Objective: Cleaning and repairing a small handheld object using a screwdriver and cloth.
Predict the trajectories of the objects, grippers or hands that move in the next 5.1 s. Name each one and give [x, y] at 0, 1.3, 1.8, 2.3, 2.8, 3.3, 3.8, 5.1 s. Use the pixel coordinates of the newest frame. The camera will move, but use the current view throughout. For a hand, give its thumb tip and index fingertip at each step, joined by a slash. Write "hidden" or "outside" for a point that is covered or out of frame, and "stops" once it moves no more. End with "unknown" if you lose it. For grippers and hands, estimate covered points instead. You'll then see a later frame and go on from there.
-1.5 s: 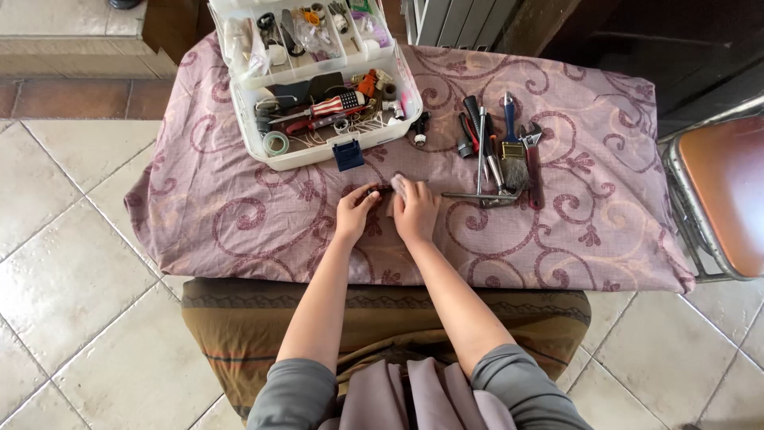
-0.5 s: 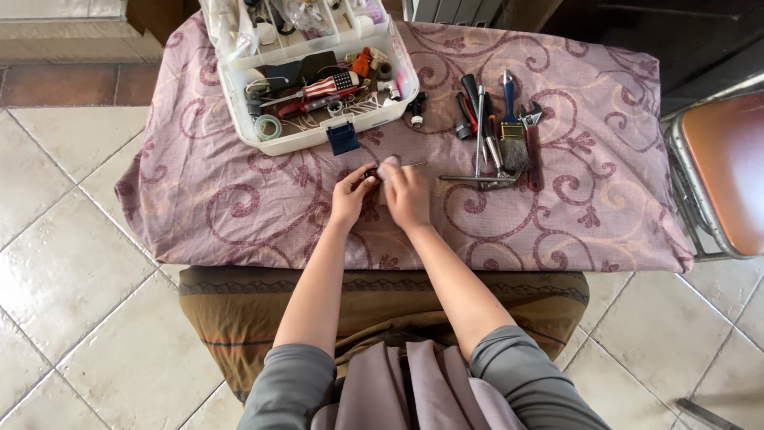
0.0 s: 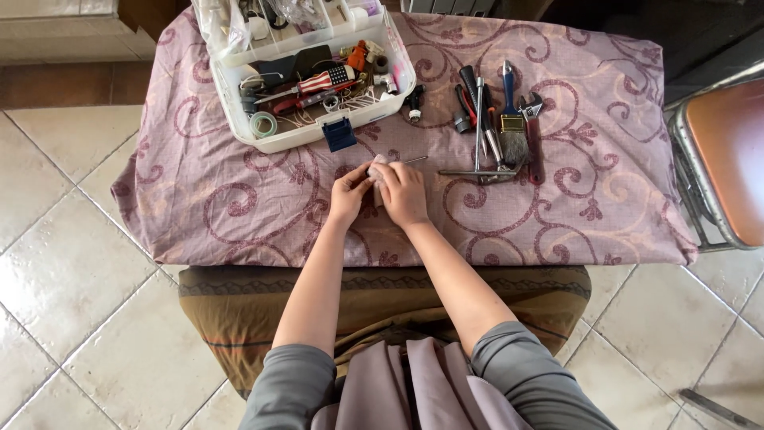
small pale pink cloth: [377, 167] [404, 168] [384, 166] [411, 164] [391, 167] [388, 169] [380, 168] [402, 163]
left hand: [373, 178]/[373, 160] [358, 169]/[363, 157] [371, 177]/[375, 164] stops
right hand: [379, 179]/[376, 163] [405, 173]/[410, 159] [388, 178]/[387, 162] [415, 166]/[421, 161] [393, 174]/[392, 160] [389, 177]/[391, 159] [383, 179]/[379, 165] [406, 164]/[411, 160]

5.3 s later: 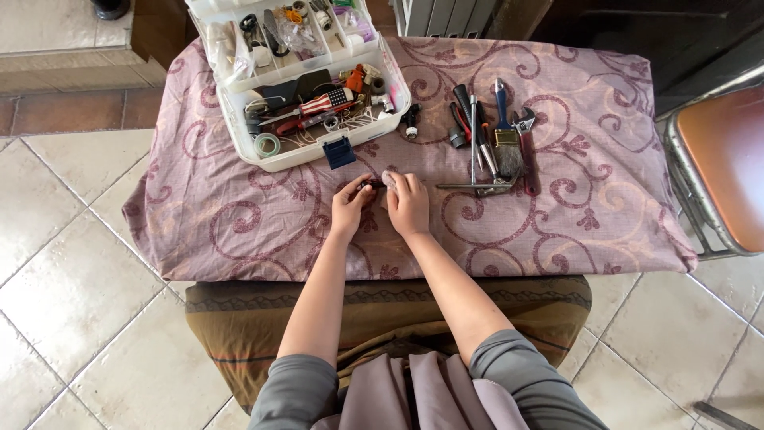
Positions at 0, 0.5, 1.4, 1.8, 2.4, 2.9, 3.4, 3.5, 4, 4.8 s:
small pale pink cloth: [389, 180] [403, 176] [398, 179] [389, 184] [410, 177] [387, 184] [397, 180] [410, 177] [407, 178] [393, 181]
right hand: [390, 187]/[391, 173] [403, 179]/[408, 167] [399, 183]/[403, 170] [389, 190]/[389, 176] [411, 181]/[417, 172] [388, 190]/[388, 177] [400, 184]/[400, 174] [413, 180]/[418, 169] [409, 186]/[413, 172] [395, 188]/[394, 172]

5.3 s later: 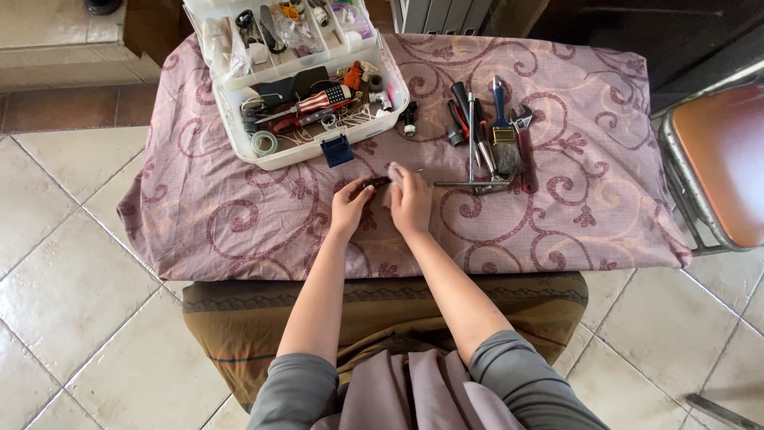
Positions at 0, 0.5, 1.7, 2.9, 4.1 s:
small pale pink cloth: [395, 176] [378, 182] [394, 179] [386, 178] [394, 179]
right hand: [395, 181]/[397, 167] [380, 192]/[377, 179] [397, 184]/[395, 168] [390, 182]/[389, 171] [399, 178]/[397, 173]

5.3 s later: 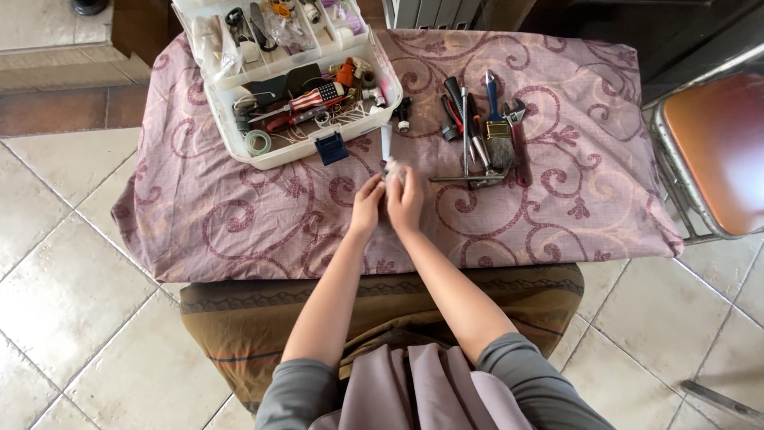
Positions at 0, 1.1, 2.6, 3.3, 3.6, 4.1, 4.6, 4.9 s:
small dark-handled screwdriver: [386, 162] [382, 177] [388, 176] [375, 177] [390, 177] [393, 174] [385, 181] [378, 178]
small pale pink cloth: [395, 173] [392, 187] [394, 189] [384, 203] [396, 191] [396, 187] [395, 190] [387, 202]
right hand: [395, 176]/[395, 170] [392, 188]/[397, 180] [392, 192]/[396, 182] [382, 207]/[384, 196] [393, 192]/[398, 187] [394, 190]/[399, 179] [393, 192]/[398, 184] [385, 201]/[391, 201]

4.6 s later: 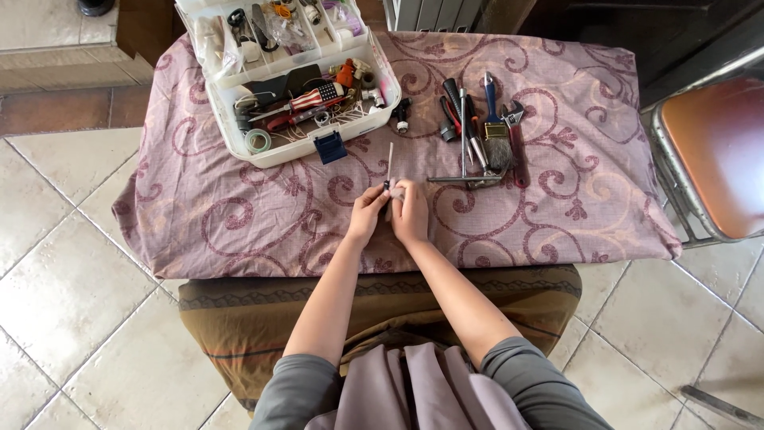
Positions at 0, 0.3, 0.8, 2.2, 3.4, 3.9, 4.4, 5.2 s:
small dark-handled screwdriver: [387, 182] [380, 179] [395, 196] [381, 179] [377, 180] [395, 200] [380, 192] [381, 192]
small pale pink cloth: [396, 191] [388, 203] [406, 185] [383, 200] [384, 206] [408, 188] [388, 188] [392, 189]
left hand: [387, 192]/[391, 183] [377, 188]/[379, 177] [391, 199]/[393, 191] [373, 186]/[379, 178] [374, 187]/[376, 178] [392, 204]/[396, 191] [373, 200]/[376, 184] [369, 207]/[378, 189]
right hand: [394, 193]/[399, 185] [386, 202]/[392, 201] [407, 189]/[412, 181] [384, 208]/[387, 197] [383, 208]/[383, 198] [412, 187]/[413, 181] [389, 193]/[387, 182] [397, 194]/[393, 182]

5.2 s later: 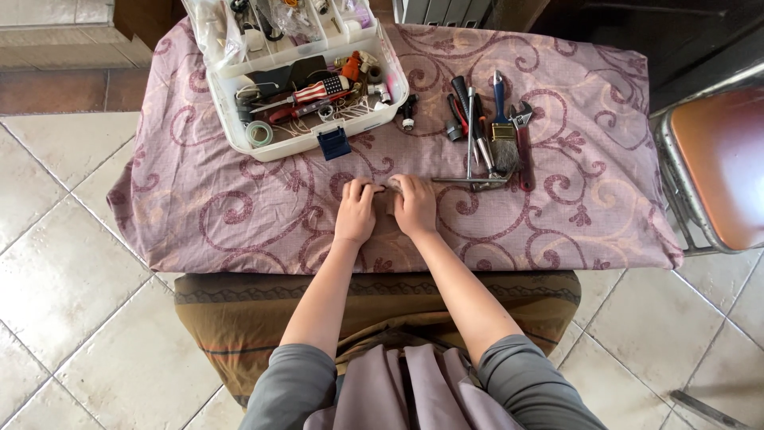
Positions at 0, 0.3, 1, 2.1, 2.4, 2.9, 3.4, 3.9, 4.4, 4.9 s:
small pale pink cloth: [394, 185] [394, 184] [402, 178] [390, 176] [396, 171] [394, 171] [407, 163] [419, 165] [392, 175] [401, 170]
right hand: [399, 190]/[396, 178] [400, 187]/[396, 176] [403, 182]/[404, 172] [392, 184]/[393, 168] [399, 177]/[399, 163] [397, 176]/[400, 167] [407, 171]/[412, 162] [418, 170]/[427, 157] [393, 183]/[394, 172] [403, 177]/[403, 166]

